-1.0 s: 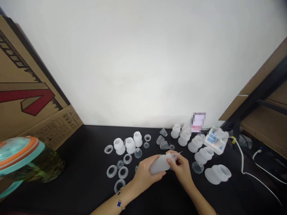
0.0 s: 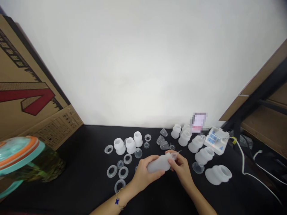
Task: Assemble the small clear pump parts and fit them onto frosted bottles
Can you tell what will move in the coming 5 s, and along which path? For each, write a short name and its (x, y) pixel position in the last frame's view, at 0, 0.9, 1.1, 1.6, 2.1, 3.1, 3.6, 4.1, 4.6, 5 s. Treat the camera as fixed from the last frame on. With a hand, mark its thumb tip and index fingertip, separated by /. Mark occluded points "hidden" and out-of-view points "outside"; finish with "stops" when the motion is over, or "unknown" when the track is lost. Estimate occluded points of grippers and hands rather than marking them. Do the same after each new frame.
left hand: (164, 171)/(162, 160) (163, 169)/(164, 165) (163, 169)/(164, 164) (164, 170)/(163, 160) (163, 170)/(162, 158) (162, 169)/(160, 155) (161, 162)/(164, 161) (161, 164)/(165, 166) (162, 166)/(166, 168) (163, 167)/(166, 167)

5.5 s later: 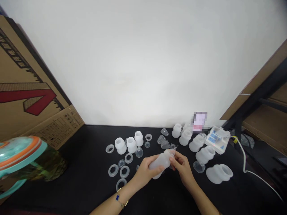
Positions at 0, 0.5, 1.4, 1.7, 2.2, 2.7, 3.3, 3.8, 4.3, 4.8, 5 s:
frosted bottle with clear nozzle top: (161, 163) (161, 161) (161, 160) (161, 160) (161, 159) (161, 159) (163, 162) (163, 160) (160, 153) stops
left hand: (166, 167)/(167, 160) (165, 167)/(166, 156) (164, 167)/(164, 155) (163, 167)/(163, 155) (162, 167)/(163, 154) (163, 166)/(163, 152) (160, 159)/(165, 151) (162, 169)/(163, 146) (164, 169)/(158, 145) (164, 169)/(159, 148) (164, 168)/(159, 148)
right hand: (168, 156)/(164, 154) (168, 156)/(164, 154) (167, 155)/(164, 154) (167, 155)/(165, 154) (168, 155)/(165, 155) (167, 154)/(164, 153) (174, 151)/(166, 147) (172, 149)/(166, 145) (162, 161)/(161, 144) stops

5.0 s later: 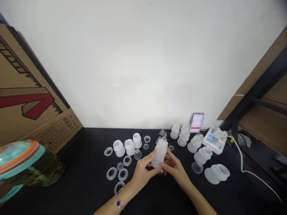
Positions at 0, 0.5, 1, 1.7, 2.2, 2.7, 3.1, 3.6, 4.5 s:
clear plastic cap: hidden hidden (172, 166) (170, 162) (177, 151) (179, 148) (180, 150) (182, 154) (180, 154)
left hand: (162, 170)/(157, 150) (160, 167)/(155, 147) (158, 161)/(150, 142) (159, 163)/(151, 143) (159, 162)/(152, 143) (159, 162)/(152, 143) (160, 164)/(153, 144) stops
right hand: (161, 163)/(161, 145) (160, 162)/(160, 144) (171, 148)/(167, 143) (169, 167)/(164, 156) (177, 144)/(174, 146) (182, 143)/(176, 140) (181, 143)/(178, 143) (180, 144)/(180, 148) (178, 147)/(176, 149)

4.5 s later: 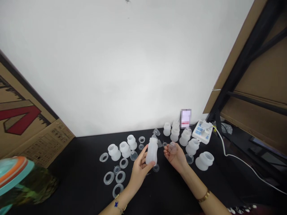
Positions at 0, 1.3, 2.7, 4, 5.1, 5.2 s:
clear plastic cap: (173, 148) (174, 147) (173, 148) (169, 144) (174, 139) (174, 139)
left hand: (154, 161)/(148, 144) (154, 161)/(150, 147) (154, 161)/(149, 147) (154, 160)/(150, 147) (154, 165)/(152, 151) (154, 165)/(153, 151)
right hand: (171, 142)/(169, 144) (178, 140)/(168, 137) (172, 142)/(169, 138) (168, 143)/(169, 139) (178, 137)/(176, 136) (178, 137)/(176, 136)

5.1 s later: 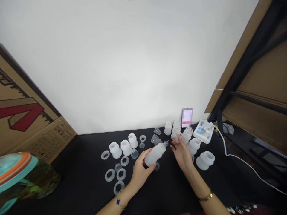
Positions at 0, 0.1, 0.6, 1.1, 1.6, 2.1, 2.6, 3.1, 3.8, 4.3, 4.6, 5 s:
clear plastic cap: (175, 138) (175, 138) (174, 138) (171, 139) (169, 140) (168, 140) (165, 142) stops
left hand: (154, 164)/(153, 149) (155, 164)/(153, 150) (155, 164)/(154, 150) (156, 163)/(154, 151) (157, 162)/(155, 151) (157, 161)/(157, 154) stops
right hand: (179, 136)/(177, 135) (179, 136)/(177, 135) (176, 138)/(175, 135) (173, 139)/(171, 135) (173, 139)/(169, 136) (171, 140)/(168, 136) (167, 142)/(164, 139) (169, 141)/(164, 139) (169, 141)/(165, 139) (167, 142)/(164, 139) stops

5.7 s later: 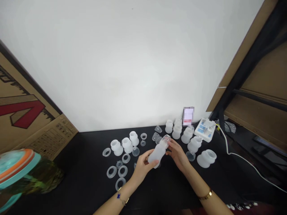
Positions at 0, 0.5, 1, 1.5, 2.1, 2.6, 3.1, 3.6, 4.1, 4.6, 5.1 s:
left hand: (159, 160)/(158, 151) (159, 160)/(157, 151) (158, 159)/(158, 151) (149, 149)/(155, 155) (150, 150)/(155, 152) (153, 152)/(155, 150) (155, 154)/(154, 148) (156, 157)/(154, 148) (157, 159)/(154, 148) stops

